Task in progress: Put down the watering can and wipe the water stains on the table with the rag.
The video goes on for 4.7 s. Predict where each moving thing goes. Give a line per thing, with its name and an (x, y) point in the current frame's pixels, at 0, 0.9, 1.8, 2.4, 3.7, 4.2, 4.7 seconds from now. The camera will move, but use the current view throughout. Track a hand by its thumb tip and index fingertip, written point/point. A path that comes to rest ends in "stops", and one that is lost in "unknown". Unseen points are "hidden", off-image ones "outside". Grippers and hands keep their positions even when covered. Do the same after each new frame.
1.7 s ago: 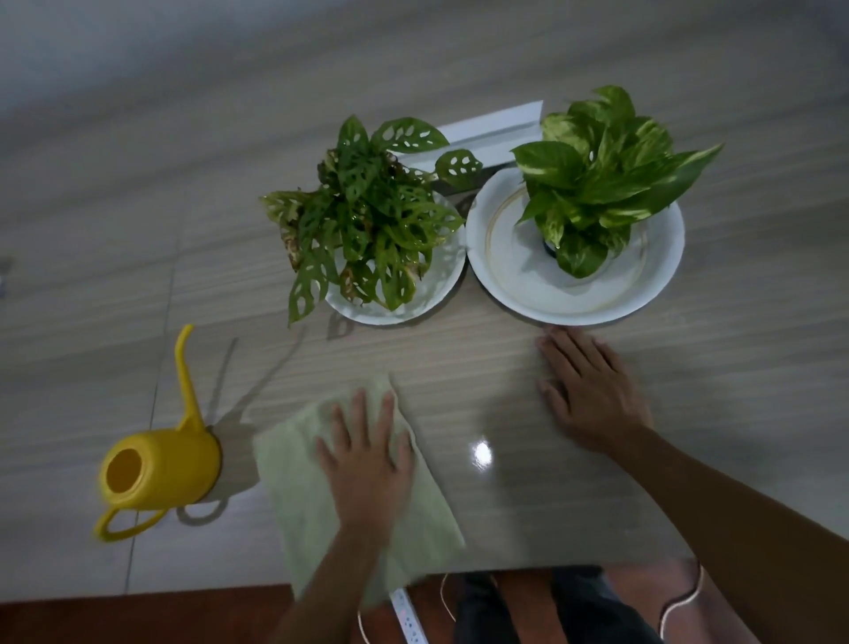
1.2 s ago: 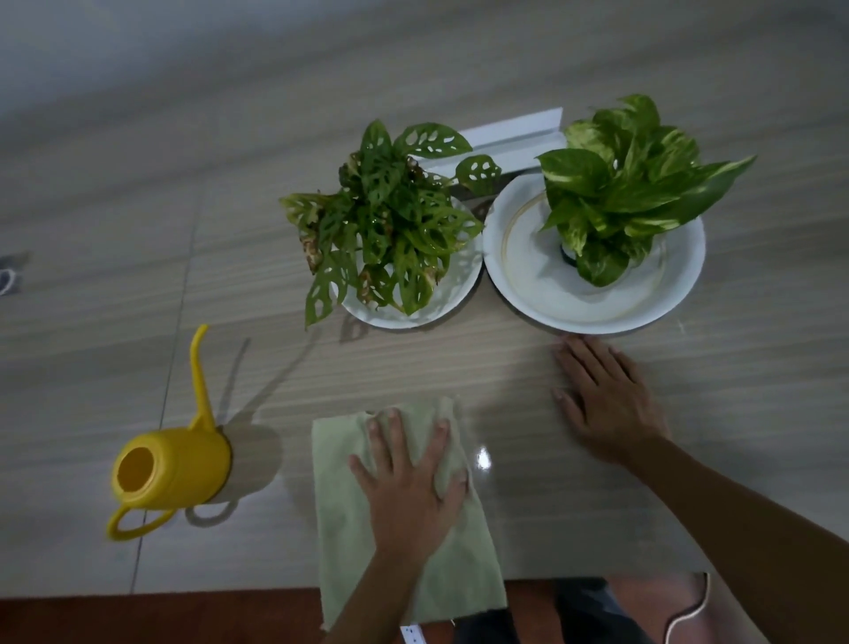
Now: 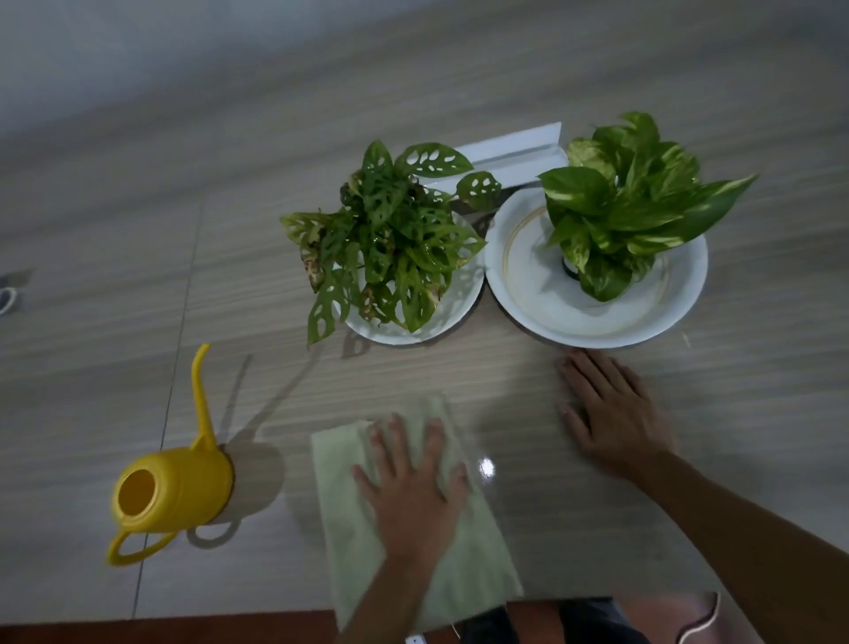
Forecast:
light green rag: (411, 518) (549, 504) (594, 517) (498, 477) (521, 430) (581, 485) (645, 450)
left hand: (455, 469)/(430, 425) (609, 466)/(586, 412) (663, 497)/(646, 432) (549, 435)/(524, 389) (551, 368)/(507, 344) (639, 452)/(619, 394) (698, 414)/(670, 364)
right hand: (565, 402)/(567, 359) (707, 368)/(705, 341) (699, 359)/(694, 318) (694, 354)/(692, 315) (696, 358)/(692, 318) (694, 362)/(690, 320) (790, 282)/(772, 255)

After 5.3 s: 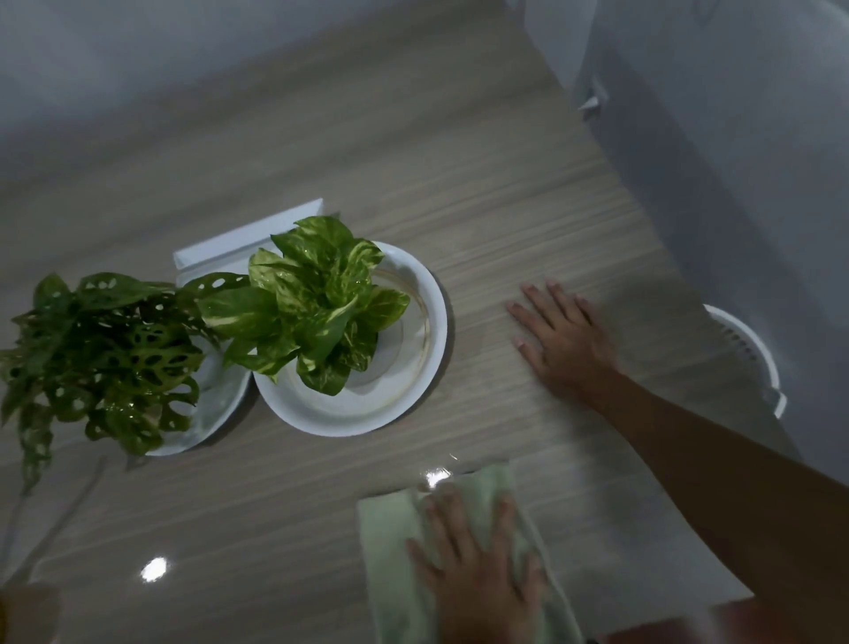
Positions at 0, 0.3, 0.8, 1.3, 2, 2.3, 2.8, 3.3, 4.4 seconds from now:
light green rag: (462, 584) (423, 564) (499, 575) (562, 445) (540, 406) (579, 392) (483, 519) (387, 612) (251, 553)
left hand: (541, 559)/(500, 482) (479, 512)/(439, 453) (575, 548)/(544, 480) (630, 418)/(611, 361) (592, 365)/(564, 316) (646, 372)/(625, 323) (545, 470)/(519, 414) (461, 578)/(431, 508) (291, 492)/(269, 452)
right hand: (521, 339)/(515, 306) (521, 340)/(514, 307) (543, 307)/(538, 283) (557, 227)/(546, 204) (555, 208)/(543, 187) (570, 211)/(563, 187) (563, 250)/(558, 217) (493, 356)/(492, 319) (337, 519)/(345, 475)

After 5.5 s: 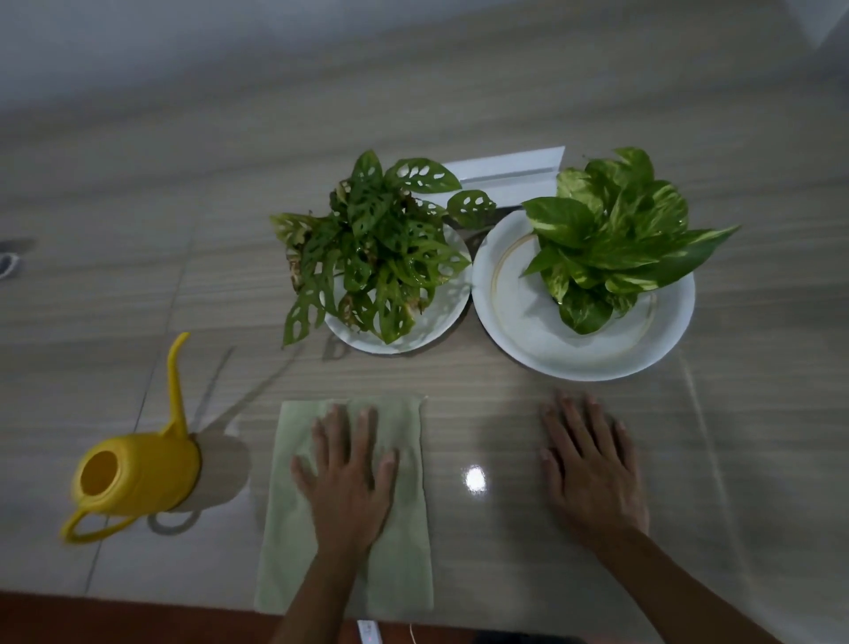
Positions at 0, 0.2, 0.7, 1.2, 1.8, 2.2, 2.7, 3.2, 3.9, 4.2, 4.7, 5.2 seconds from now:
light green rag: (348, 502) (369, 500) (318, 474) (271, 439) (302, 539) (301, 505) (280, 408) (289, 442) (286, 418) (282, 440) (292, 535) (319, 514)
left hand: (385, 456)/(363, 413) (428, 507)/(404, 458) (362, 440)/(348, 395) (306, 403)/(287, 370) (349, 503)/(330, 452) (340, 465)/(320, 424) (310, 367)/(290, 342) (319, 402)/(297, 371) (315, 371)/(299, 348) (311, 399)/(291, 369) (338, 497)/(325, 456) (367, 464)/(354, 417)
right hand: (550, 453)/(551, 409) (549, 455)/(551, 409) (524, 459)/(531, 419) (430, 448)/(438, 404) (429, 452)/(438, 407) (429, 448)/(438, 404) (428, 449)/(436, 403) (401, 413)/(413, 375) (399, 409)/(411, 372) (400, 412)/(411, 374) (454, 431)/(463, 390) (469, 437)/(478, 397)

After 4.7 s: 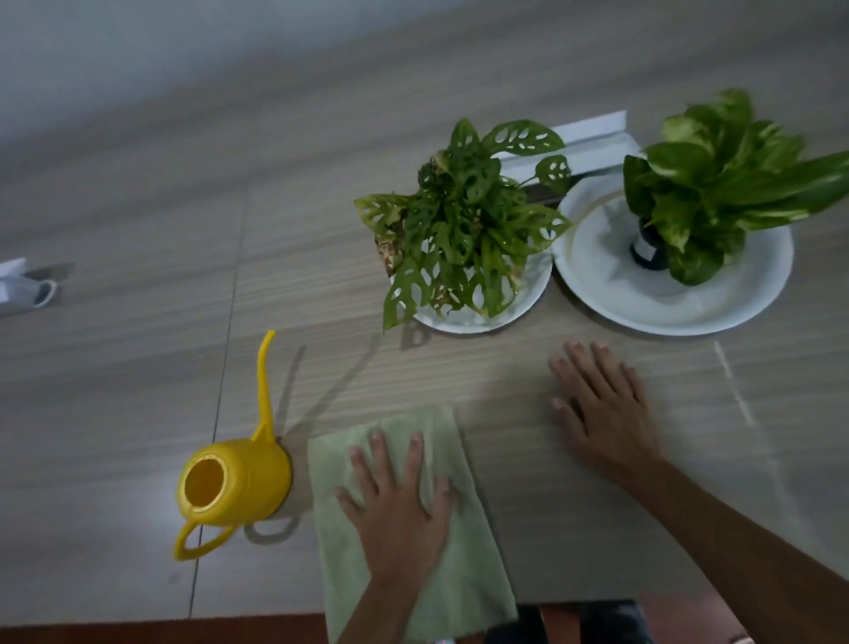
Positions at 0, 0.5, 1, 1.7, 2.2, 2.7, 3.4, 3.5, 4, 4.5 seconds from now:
light green rag: (405, 526) (430, 501) (477, 511) (467, 496) (532, 493) (546, 417) (551, 456) (519, 505) (430, 487) (430, 488)
left hand: (447, 482)/(420, 444) (470, 446)/(446, 401) (544, 484)/(525, 429) (528, 462)/(506, 414) (603, 468)/(576, 419) (603, 373)/(573, 328) (612, 423)/(585, 367) (584, 495)/(570, 429) (478, 447)/(454, 406) (464, 480)/(440, 427)
right hand: (561, 401)/(560, 360) (573, 407)/(574, 366) (574, 406)/(574, 367) (576, 406)/(576, 367) (609, 402)/(607, 368) (638, 393)/(632, 355) (639, 391)/(630, 355) (638, 393)/(631, 355) (636, 394)/(630, 354) (611, 408)/(611, 367)

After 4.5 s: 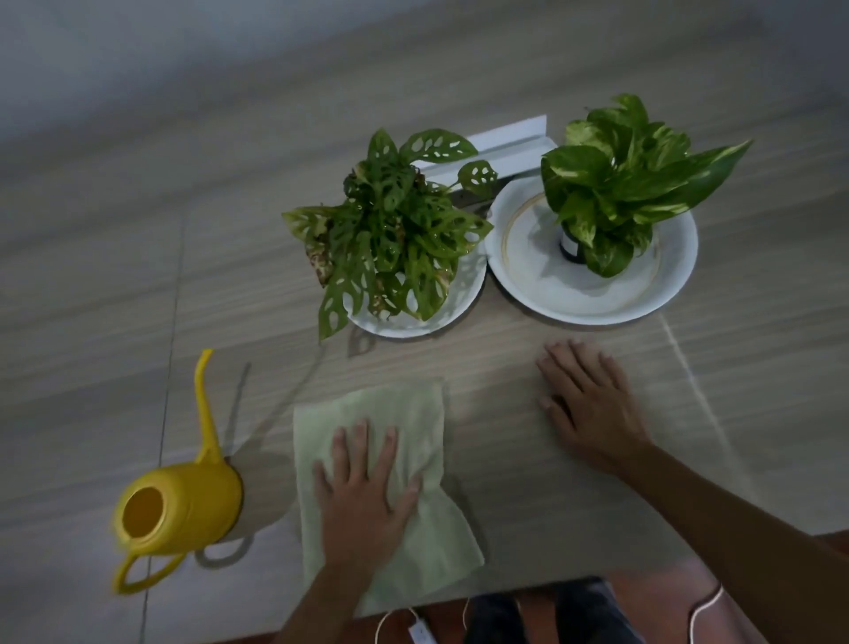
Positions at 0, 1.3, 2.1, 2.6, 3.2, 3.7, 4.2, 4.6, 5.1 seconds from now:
light green rag: (382, 494) (557, 472) (628, 500) (668, 459) (608, 472) (725, 464) (795, 375) (758, 395) (585, 474)
left hand: (415, 482)/(390, 433) (617, 455)/(568, 413) (692, 498)/(659, 431) (731, 444)/(697, 394) (638, 432)/(591, 389) (796, 445)/(742, 397) outside/(814, 316) (818, 388)/(781, 335) (637, 440)/(590, 395)
right hand: (547, 399)/(546, 360) (683, 362)/(673, 322) (742, 338)/(725, 308) (746, 343)/(734, 306) (752, 345)/(736, 309) (773, 196)/(756, 175) (771, 190)/(751, 166) (772, 188)/(751, 164) (769, 315)/(753, 280)

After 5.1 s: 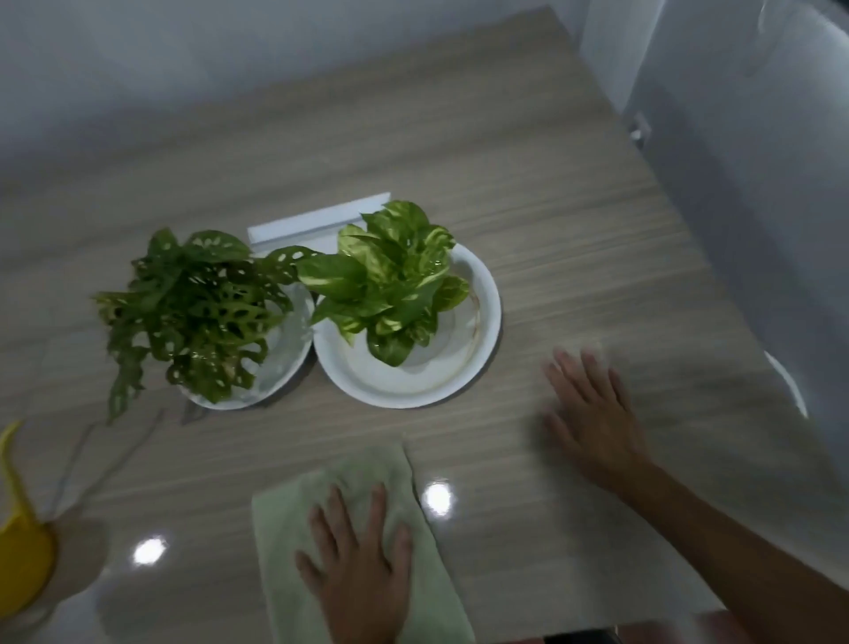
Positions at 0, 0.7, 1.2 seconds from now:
light green rag: (356, 564) (139, 603) (125, 550)
left hand: (418, 529)/(389, 477) (188, 553)/(166, 513) (177, 520)/(164, 471)
right hand: (546, 409)/(549, 369) (336, 522)/(351, 473) (307, 534)/(327, 474)

